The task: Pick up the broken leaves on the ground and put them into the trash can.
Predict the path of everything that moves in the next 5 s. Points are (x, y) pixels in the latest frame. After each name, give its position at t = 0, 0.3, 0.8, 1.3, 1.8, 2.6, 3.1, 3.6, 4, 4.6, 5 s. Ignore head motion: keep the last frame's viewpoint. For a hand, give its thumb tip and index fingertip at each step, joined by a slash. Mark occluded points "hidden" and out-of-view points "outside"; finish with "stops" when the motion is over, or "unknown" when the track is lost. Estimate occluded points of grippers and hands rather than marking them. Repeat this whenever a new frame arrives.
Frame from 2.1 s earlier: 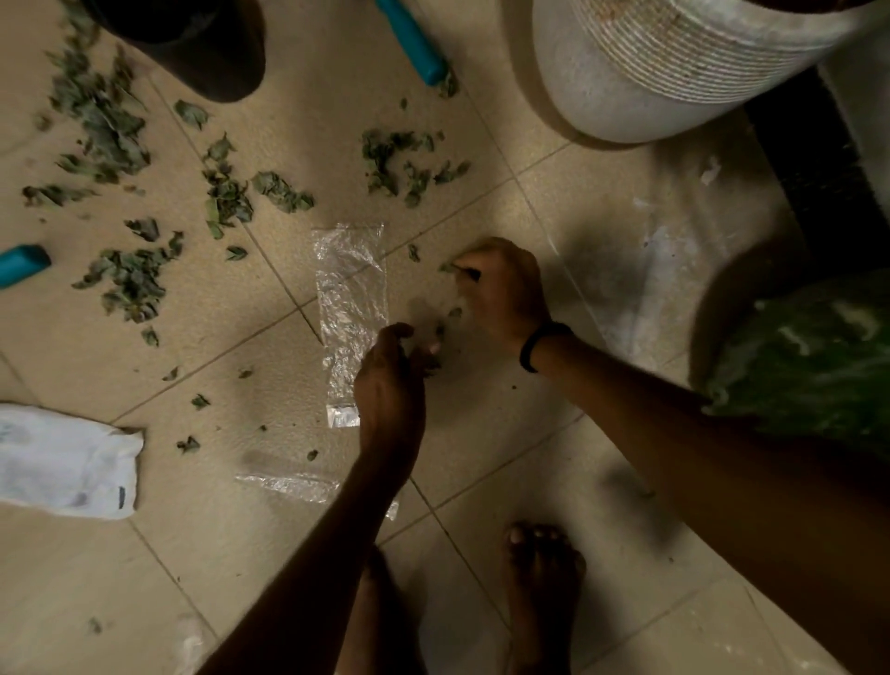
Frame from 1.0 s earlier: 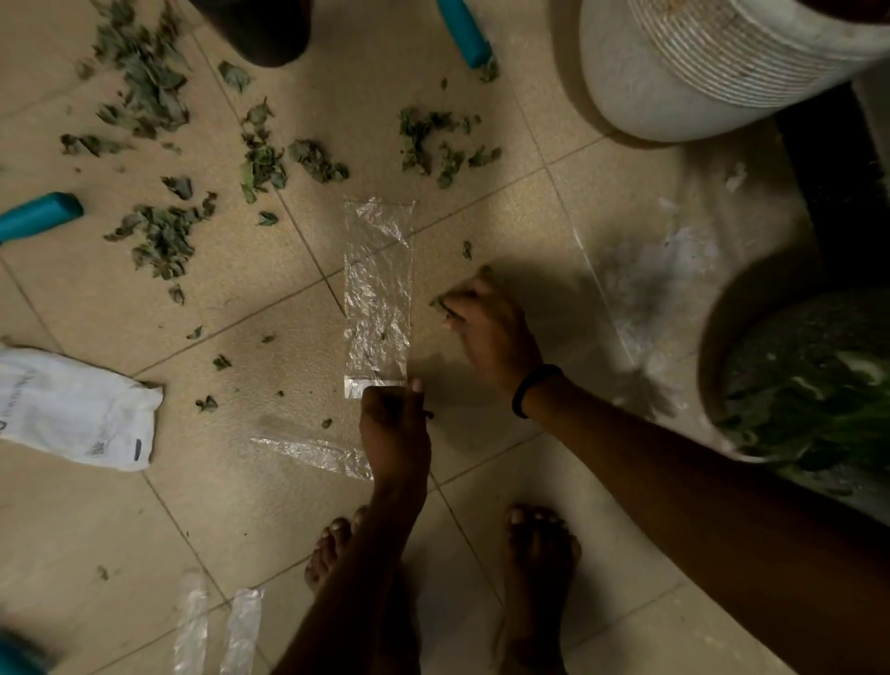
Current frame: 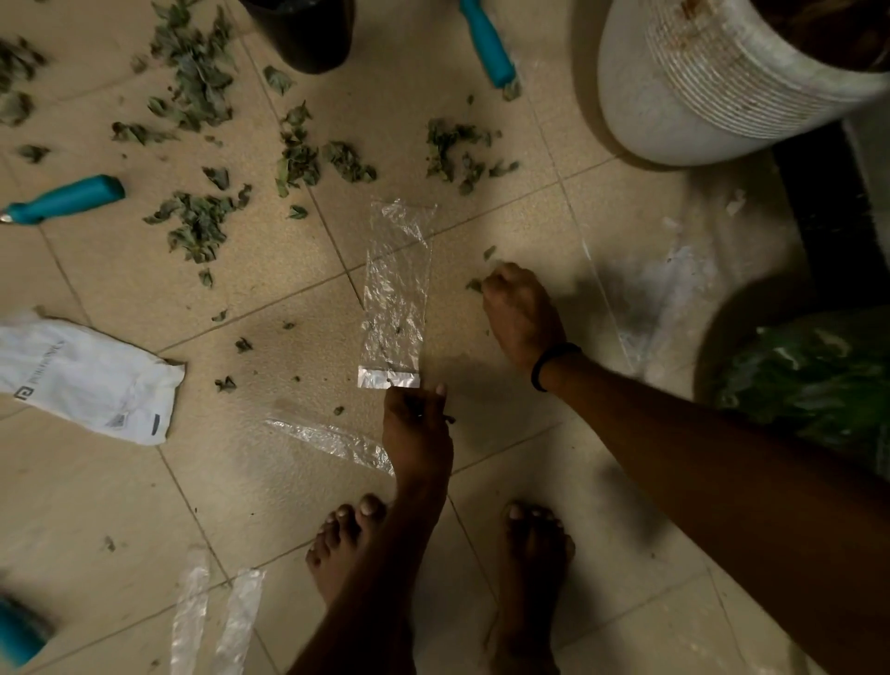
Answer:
small bunch of green leaf scraps: (476, 287) (496, 386) (309, 638) hidden hidden hidden outside hidden hidden hidden hidden
few dark leaf bits: (421, 411) (391, 424) hidden hidden hidden hidden hidden hidden hidden hidden hidden
left hand: (438, 385)/(428, 400) (401, 393)/(393, 411) unknown
right hand: (496, 299)/(492, 295) (491, 383)/(492, 388) outside/(274, 651) unknown

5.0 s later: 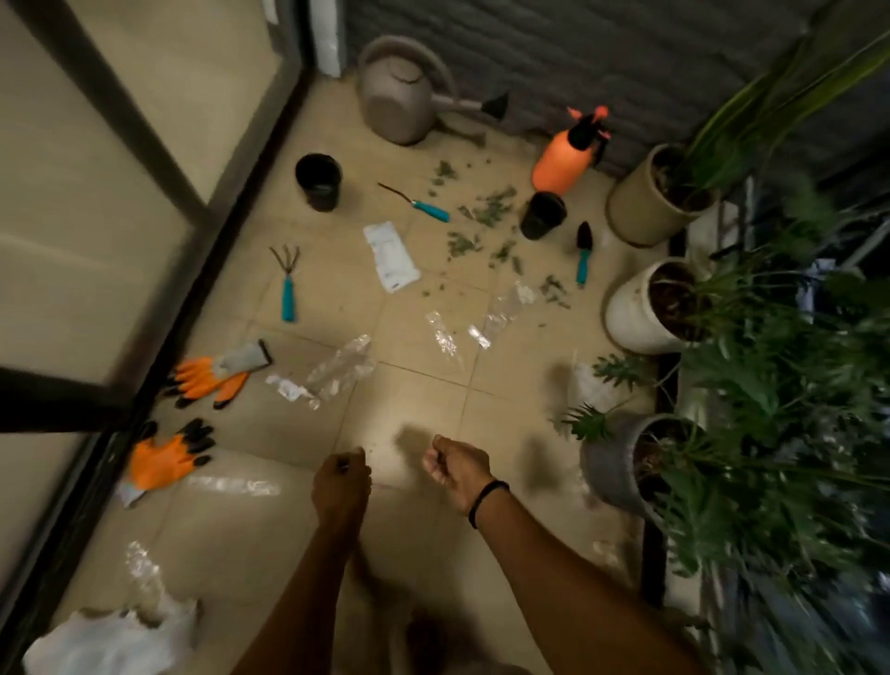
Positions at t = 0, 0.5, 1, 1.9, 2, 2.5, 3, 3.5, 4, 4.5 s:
loose cluster of broken leaves: (553, 291) (553, 291) (553, 291) (557, 284) (555, 289) (556, 288) (538, 276) (534, 277) hidden hidden
left hand: (360, 449)/(366, 461) (475, 305)/(472, 318) (520, 263)/(513, 270) (552, 284)/(560, 282) (554, 287)/(557, 284) (557, 284)/(559, 279) (541, 276)/(548, 274) (547, 268)/(546, 282) (556, 293)/(553, 296) (523, 350)/(535, 330)
right hand: (431, 444)/(428, 450) (519, 334)/(521, 331) (565, 289)/(569, 286) (568, 297)/(566, 298) (579, 293)/(577, 294) (579, 290)/(579, 290) (567, 288)/(568, 276) (562, 305)/(559, 298) (577, 311)/(577, 309) (562, 299)/(560, 299)

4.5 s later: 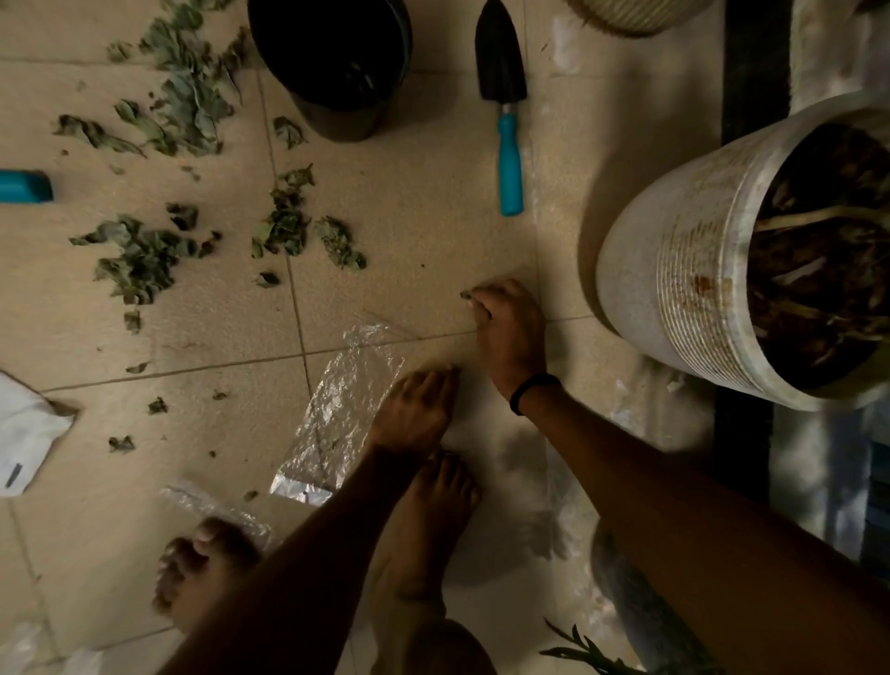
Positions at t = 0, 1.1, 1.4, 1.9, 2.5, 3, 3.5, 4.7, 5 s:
small clump of dried leaves: (339, 242) (325, 239) (329, 251) (288, 201) (138, 289) hidden hidden outside outside
left hand: (427, 444)/(440, 381) (270, 259)/(233, 225) (300, 246)/(254, 197) (251, 291)/(246, 290) outside unknown
right hand: (478, 298)/(475, 289) (327, 264)/(319, 239) (337, 249)/(333, 244) (279, 203)/(270, 168) (92, 277)/(103, 264) unknown

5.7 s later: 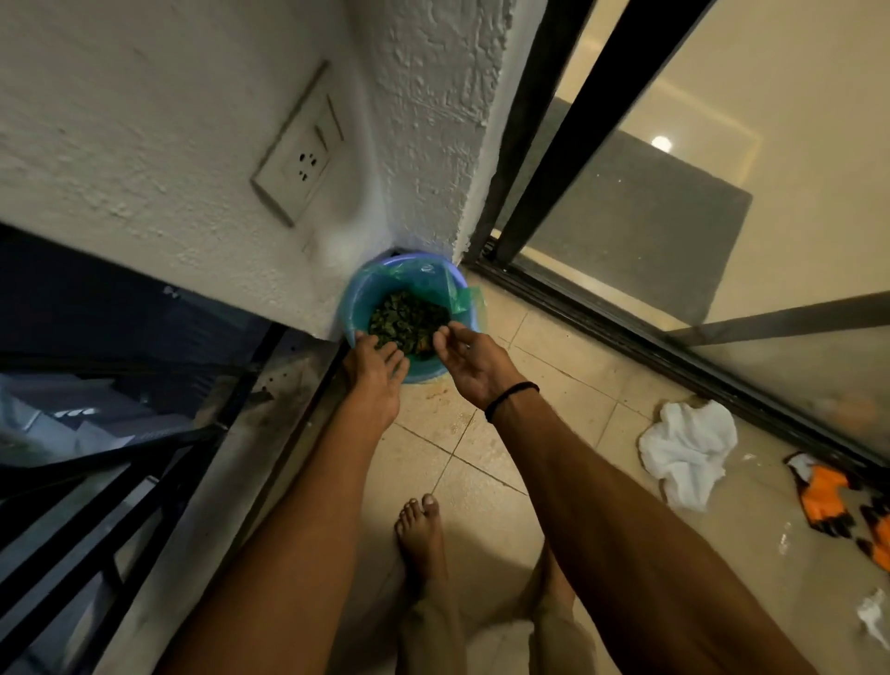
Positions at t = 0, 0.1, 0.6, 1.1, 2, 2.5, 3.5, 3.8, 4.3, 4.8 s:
left hand: (365, 334)/(380, 338) (384, 345)/(402, 349) (540, 418)/(544, 429) outside outside outside outside outside outside outside
right hand: (451, 333)/(446, 329) (465, 344)/(461, 341) (630, 456)/(630, 452) outside outside outside outside outside outside outside

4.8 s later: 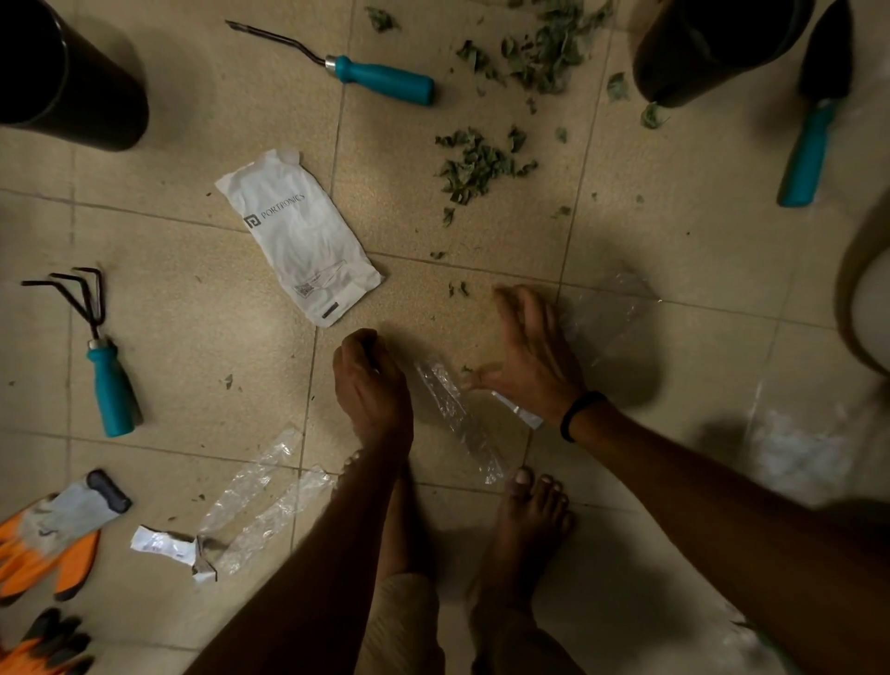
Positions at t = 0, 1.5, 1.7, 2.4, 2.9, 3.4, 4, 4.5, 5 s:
pile of broken green leaves: (478, 164) (478, 164) (478, 164) (469, 164) (482, 185) (457, 197) hidden hidden hidden
left hand: (374, 344)/(373, 335) (443, 282)/(443, 261) (441, 281)/(441, 263) (467, 210)/(450, 143) (463, 201)/(464, 210) (270, 140)/(310, 177) unknown
right hand: (463, 385)/(500, 295) (518, 325)/(512, 312) (511, 327)/(504, 316) (480, 194)/(486, 122) (519, 185)/(510, 184) (454, 203)/(467, 187) unknown

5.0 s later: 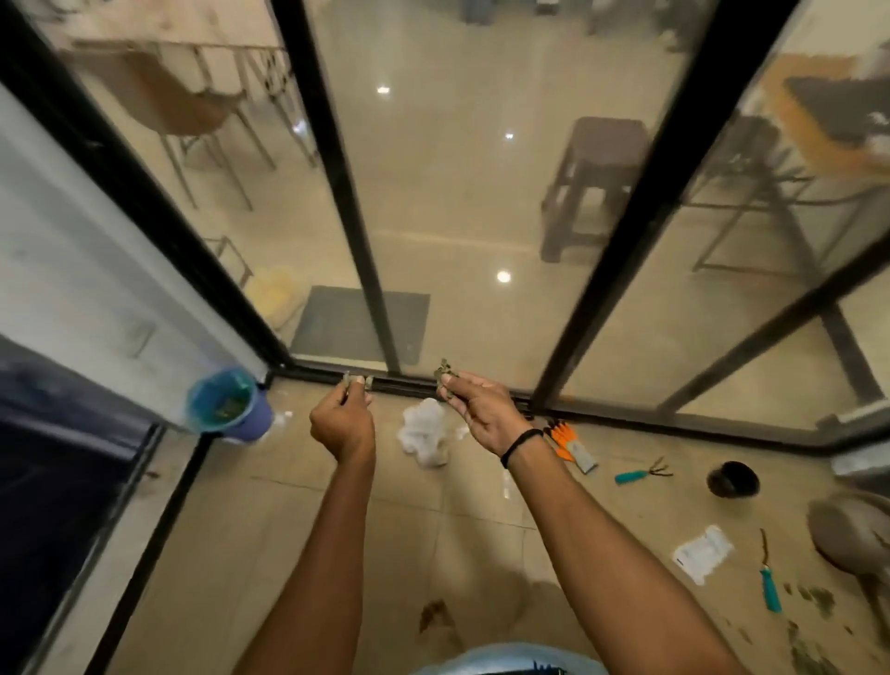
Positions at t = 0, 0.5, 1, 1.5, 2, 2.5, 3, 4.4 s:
pile of broken green leaves: (444, 373) (247, 349) (186, 366) (212, 404) hidden hidden hidden hidden
left hand: (359, 378)/(354, 380) (171, 380)/(182, 382) (148, 396)/(151, 399) (197, 416)/(201, 419) (155, 382)/(160, 381) (231, 366)/(236, 375) (400, 421)/(396, 434) (762, 552)/(750, 561)
right hand: (443, 383)/(445, 376) (247, 359)/(245, 357) (190, 374)/(192, 374) (212, 403)/(216, 397) (190, 370)/(196, 375) (263, 388)/(259, 386) (437, 498)/(434, 495) outside

